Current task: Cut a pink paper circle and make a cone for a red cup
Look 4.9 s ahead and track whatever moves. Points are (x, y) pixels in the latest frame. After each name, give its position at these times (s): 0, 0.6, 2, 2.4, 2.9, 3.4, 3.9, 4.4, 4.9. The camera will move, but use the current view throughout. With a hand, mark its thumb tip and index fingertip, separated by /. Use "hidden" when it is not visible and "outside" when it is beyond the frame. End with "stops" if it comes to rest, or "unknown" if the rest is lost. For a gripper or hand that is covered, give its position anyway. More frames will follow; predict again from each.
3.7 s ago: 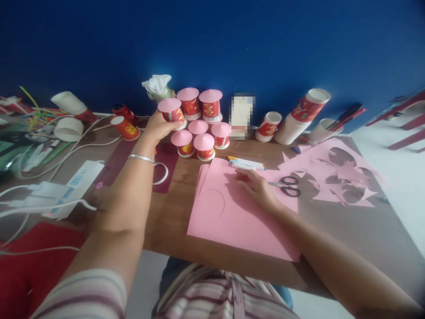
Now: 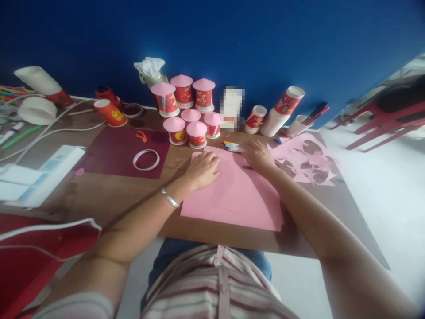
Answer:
white tape ring: (146, 159) (146, 159) (146, 159) (146, 159) (153, 162) (172, 165) (221, 192) stops
left hand: (218, 173)/(218, 165) (186, 178)/(188, 173) (195, 175)/(196, 179) (183, 175)/(183, 181) (163, 172)/(160, 161) (173, 182)/(180, 179) (213, 202)/(219, 203) (194, 183)/(200, 181) (186, 194)/(193, 194)
right hand: (243, 152)/(238, 146) (238, 165)/(233, 159) (248, 214)/(241, 212) (239, 211)/(232, 208) (207, 212)/(207, 181) (216, 239)/(209, 234) (246, 205)/(240, 206) (238, 203)/(235, 204) (236, 204)/(232, 205)

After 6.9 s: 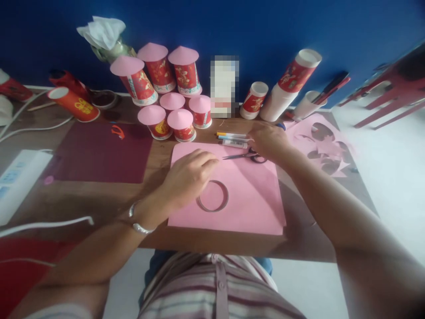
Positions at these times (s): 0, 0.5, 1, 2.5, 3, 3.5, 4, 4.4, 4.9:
white marker with teal end: (236, 138) (238, 156) (263, 142) (217, 169) (193, 170) (192, 171) (220, 164) (246, 181) (247, 214)
light blue marker cap: (223, 137) (217, 157) (182, 166) (172, 164) stops
left hand: (210, 167)/(218, 166) (210, 160)/(216, 147) (188, 168)/(187, 161) (236, 246)/(233, 198) (235, 252)/(234, 197) (235, 252)/(234, 197) (235, 248)/(231, 197) stops
right hand: (251, 139)/(249, 141) (250, 155)/(248, 155) (264, 139)/(259, 146) (215, 162)/(219, 167) (182, 165)/(197, 168) (180, 166)/(199, 169) (215, 156)/(224, 163) (246, 177)/(247, 185) (247, 219)/(242, 217)

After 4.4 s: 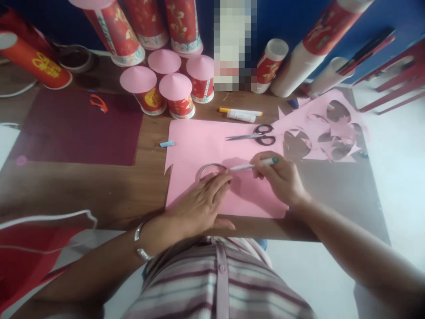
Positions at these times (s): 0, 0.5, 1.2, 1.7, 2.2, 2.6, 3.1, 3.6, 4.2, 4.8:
white marker with teal end: (253, 165) (253, 200) (244, 220) (275, 222) (282, 190) (262, 210) (199, 211) (191, 195) (190, 222) (197, 232)
left hand: (237, 233)/(232, 182) (236, 231)/(235, 182) (234, 221)/(236, 183) (234, 225)/(235, 183) (234, 221)/(241, 185) (209, 171)/(228, 162) (217, 163)/(231, 160) (217, 163)/(231, 164) (215, 163)/(229, 164) (207, 192)/(231, 169)
right hand: (253, 160)/(253, 169) (252, 205)/(247, 203) (245, 224)/(240, 223) (276, 224)/(271, 227) (291, 189)/(284, 188) (252, 217)/(250, 214) (199, 226)/(199, 223) (188, 215)/(188, 211) (185, 237)/(185, 235) (192, 255)/(195, 251)

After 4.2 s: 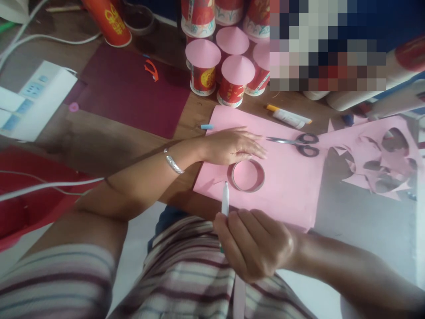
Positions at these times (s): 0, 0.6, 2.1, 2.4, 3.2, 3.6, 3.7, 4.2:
white marker with teal end: (225, 207) (230, 219) (229, 212) (234, 211) (240, 204) (262, 222) (266, 223) (306, 193)
left hand: (252, 157)/(267, 163) (236, 184)/(268, 169) (231, 184)/(262, 171) (234, 185)/(262, 172) stops
right hand: (219, 220)/(219, 218) (226, 239)/(226, 236) (223, 233)/(224, 228) (228, 225)/(230, 222) (240, 220)/(242, 219) (259, 221)/(260, 223) (262, 220)/(264, 223) (290, 207)/(290, 205)

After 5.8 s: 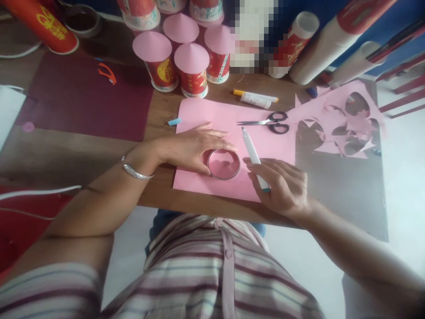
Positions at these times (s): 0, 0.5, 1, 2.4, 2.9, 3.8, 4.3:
white marker with teal end: (255, 159) (256, 156) (251, 147) (179, 177) (183, 169) (192, 168) (190, 181)
left hand: (214, 173)/(236, 154) (216, 173)/(237, 153) (218, 145)/(232, 129) (191, 171)/(196, 165) (194, 166)/(197, 162) (200, 165)/(202, 161) (195, 175)/(201, 168)
right hand: (253, 172)/(247, 169) (254, 169)/(248, 164) (248, 164)/(239, 157) (227, 181)/(217, 145) stops

